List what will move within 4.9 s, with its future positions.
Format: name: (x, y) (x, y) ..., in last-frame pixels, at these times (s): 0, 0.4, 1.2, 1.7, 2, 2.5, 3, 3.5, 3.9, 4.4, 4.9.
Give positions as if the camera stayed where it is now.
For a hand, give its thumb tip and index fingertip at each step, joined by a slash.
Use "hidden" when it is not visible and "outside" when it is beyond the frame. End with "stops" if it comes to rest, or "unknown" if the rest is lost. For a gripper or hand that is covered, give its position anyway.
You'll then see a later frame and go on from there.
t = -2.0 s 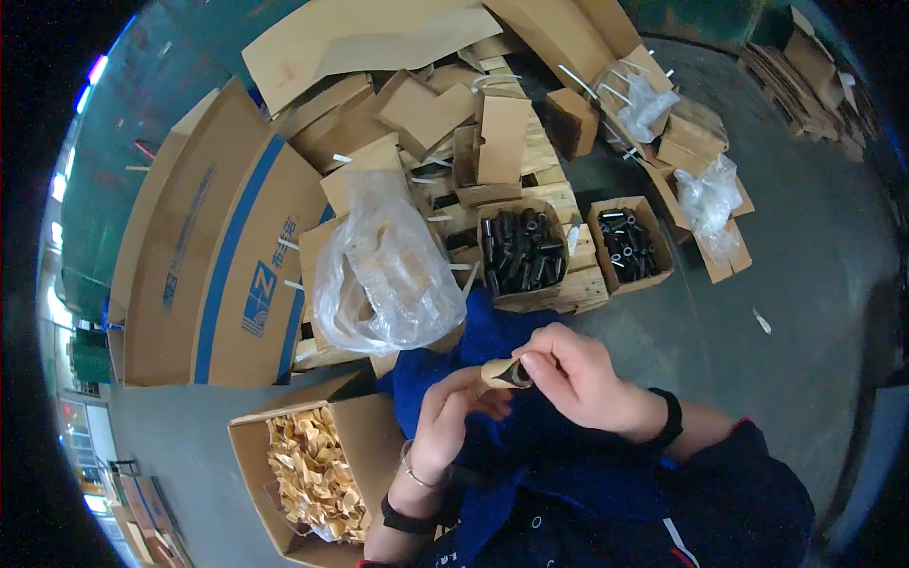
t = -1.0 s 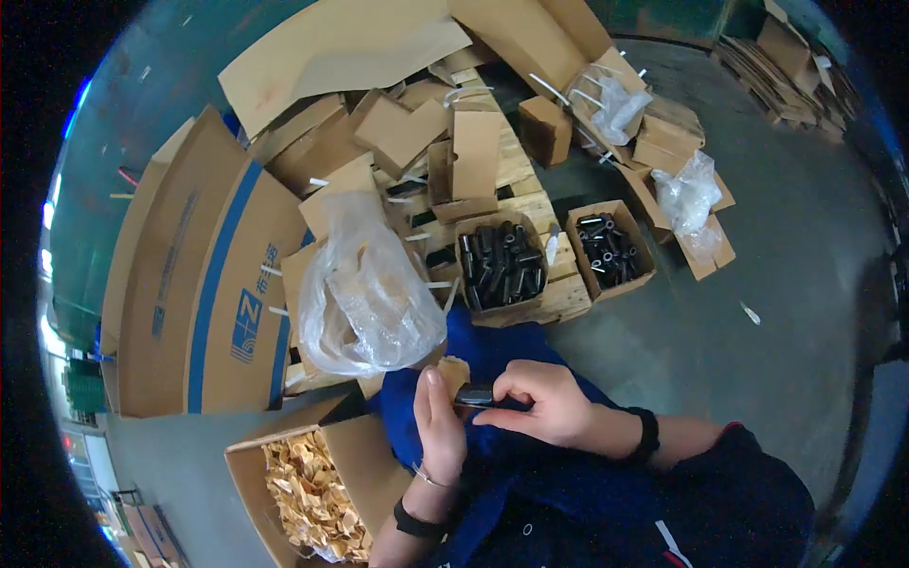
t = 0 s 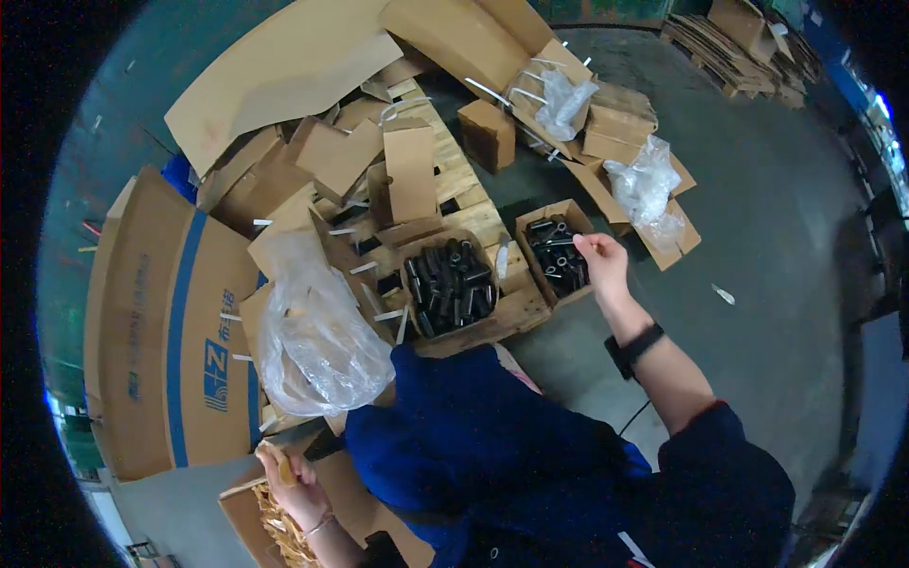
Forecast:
brown paper wrapper: (281, 464) (281, 517) hidden hidden hidden hidden hidden hidden hidden hidden hidden
black metal tube: hidden hidden hidden hidden hidden (354, 473) (383, 474) (416, 475) (435, 512) (445, 471) (437, 473)
brown paper wrapper: hidden hidden hidden hidden hidden (355, 471) (382, 474) (413, 476) (433, 512) (438, 470) (434, 468)
left hand: (257, 451)/(275, 447) (272, 508)/(282, 500) (269, 530)/(246, 530) (340, 327)/(336, 325) (337, 326)/(330, 318) (327, 472)/(379, 469) (428, 488)/(411, 467) (390, 496)/(386, 505) (408, 512)/(395, 514) (428, 483)/(425, 478) (414, 479)/(428, 482)
right hand: (577, 240)/(579, 246) (561, 235)/(553, 231) (316, 536)/(293, 512) (426, 445)/(415, 423) (422, 448)/(411, 429) (375, 467)/(348, 439) (430, 475)/(434, 468) (458, 408)/(452, 415) (449, 447)/(425, 455) (451, 489)/(455, 464) (447, 502)/(435, 465)

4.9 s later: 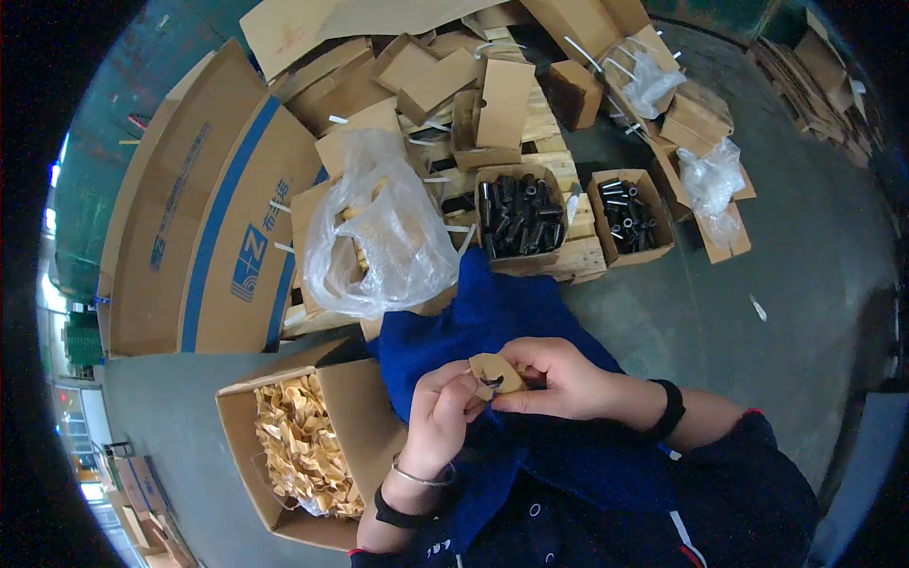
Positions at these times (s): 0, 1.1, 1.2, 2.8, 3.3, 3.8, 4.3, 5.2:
black metal tube: (497, 378) (477, 353) (465, 349) hidden hidden hidden hidden hidden
brown paper wrapper: (496, 372) (492, 356) (485, 347) (293, 411) hidden hidden hidden hidden
left hand: (470, 380)/(484, 387) (444, 363)/(473, 333) (433, 361)/(463, 332) (289, 439)/(300, 431) (287, 477)/(259, 477) (378, 248)/(373, 246) (372, 242)/(369, 231) (493, 409)/(465, 328)
right hand: (500, 413)/(497, 369) (574, 279)/(566, 305) (590, 272)/(581, 297) (536, 215)/(530, 229) (310, 447)/(301, 407) (489, 352)/(473, 316) (486, 347)/(467, 320) (499, 371)/(499, 362)

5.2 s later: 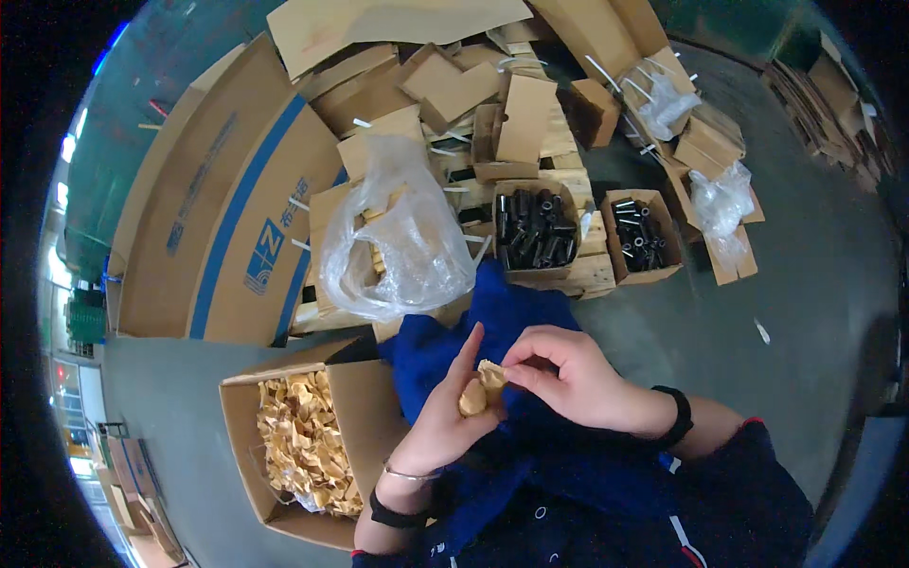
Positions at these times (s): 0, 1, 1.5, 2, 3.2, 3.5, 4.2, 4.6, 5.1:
black metal tube: (479, 390) hidden hidden hidden (485, 355) (488, 347) (516, 355) (540, 361) (511, 410)
brown paper wrapper: (480, 388) (501, 339) (493, 344) (532, 330) (484, 354) (487, 344) (504, 348) (527, 360) (503, 389)
left hand: (502, 411)/(480, 332) (432, 307)/(424, 282) (494, 357)/(490, 359) (493, 343)/(507, 367) (476, 334)/(481, 319) (477, 319)/(482, 310) (492, 328)/(491, 323) (509, 320)/(495, 322) (461, 359)/(456, 365)
right hand: (512, 374)/(512, 366) (517, 333)/(520, 327) (509, 341)/(507, 341) (548, 332)/(551, 323) (549, 321)/(543, 314) (519, 379)/(533, 368) (535, 350)/(545, 343) (527, 369)/(551, 348) (543, 307)/(538, 330)

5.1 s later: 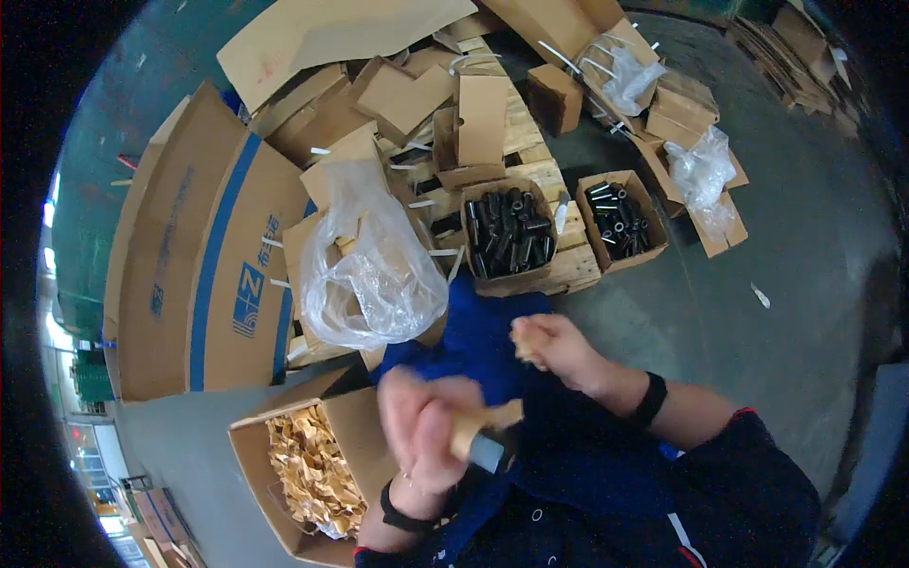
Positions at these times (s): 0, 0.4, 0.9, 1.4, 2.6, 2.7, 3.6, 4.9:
black metal tube: (483, 449) (478, 371) (510, 357) (511, 364) hidden hidden hidden hidden
brown paper wrapper: (472, 429) (454, 369) (483, 370) (476, 386) hidden hidden hidden hidden
left hand: (423, 407)/(422, 409) (431, 354)/(417, 356) (455, 368)/(440, 370) (444, 390)/(437, 395) (286, 416)/(290, 426) (284, 441)/(279, 436) (273, 464)/(260, 455) (386, 271)/(380, 261)
right hand: (517, 323)/(517, 347) (530, 336)/(512, 343) (520, 369)/(529, 364) (520, 370)/(520, 368) (652, 227)/(660, 229) (647, 206)/(638, 209) (350, 435)/(323, 405) (478, 375)/(460, 352)

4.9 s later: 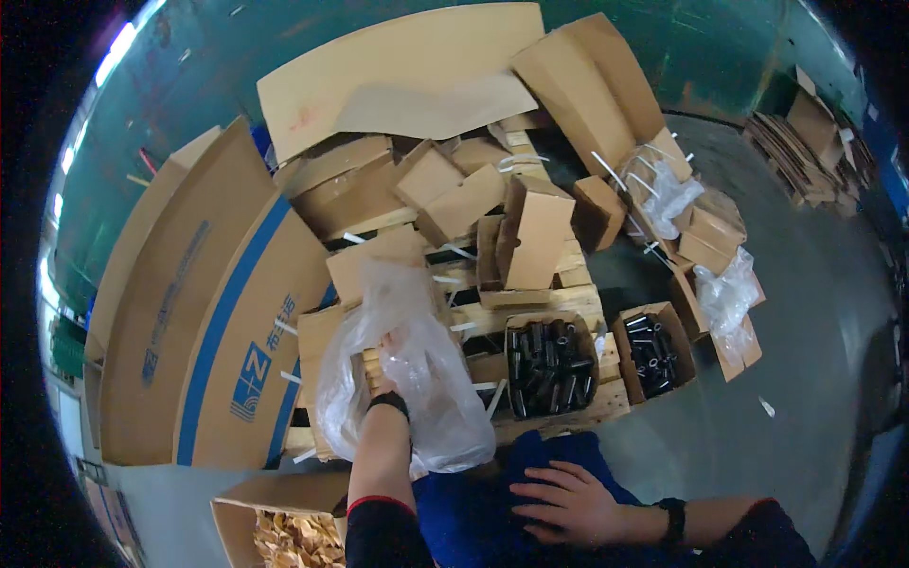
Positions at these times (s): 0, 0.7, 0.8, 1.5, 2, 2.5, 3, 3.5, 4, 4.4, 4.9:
black metal tube: hidden (433, 528) outside hidden hidden outside outside (557, 559) outside (567, 560) (576, 560)
brown paper wrapper: hidden (433, 528) outside outside outside outside outside (550, 557) outside outside (582, 562)
left hand: (407, 379)/(400, 366) (406, 519)/(428, 459) outside/(456, 490) outside/(528, 558) outside outside outside/(518, 560) (531, 567)/outside (509, 557)/outside outside outside
right hand: (531, 530)/(518, 511) (526, 534)/(521, 504) (514, 566)/(500, 533) outside outside (568, 539)/(553, 543) outside outside/(576, 550) outside outside/(550, 567) outside/(583, 551)

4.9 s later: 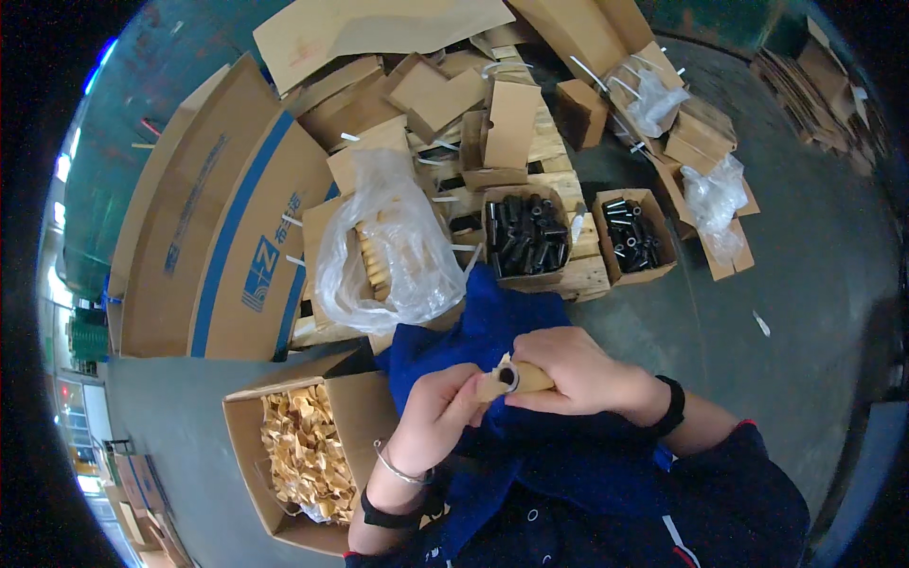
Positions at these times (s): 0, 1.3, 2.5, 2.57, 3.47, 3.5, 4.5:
black metal tube: (517, 376) (553, 304) (492, 363) (491, 362) (553, 318) (572, 297) (656, 255)
brown paper wrapper: (523, 379) (562, 316) (493, 387) (490, 386) (547, 348) (558, 325) (410, 341)
left hand: (486, 380)/(482, 397) (479, 355)/(492, 347) (464, 343)/(509, 373) (467, 341)/(508, 372) (488, 372)/(495, 393) (478, 368)/(486, 393) (381, 356)/(400, 373)
right hand: (508, 401)/(526, 370) (581, 270)/(555, 341) (513, 373)/(519, 359) (516, 380)/(521, 367) (580, 313)/(582, 309) (592, 298)/(594, 295) (656, 250)/(666, 249)

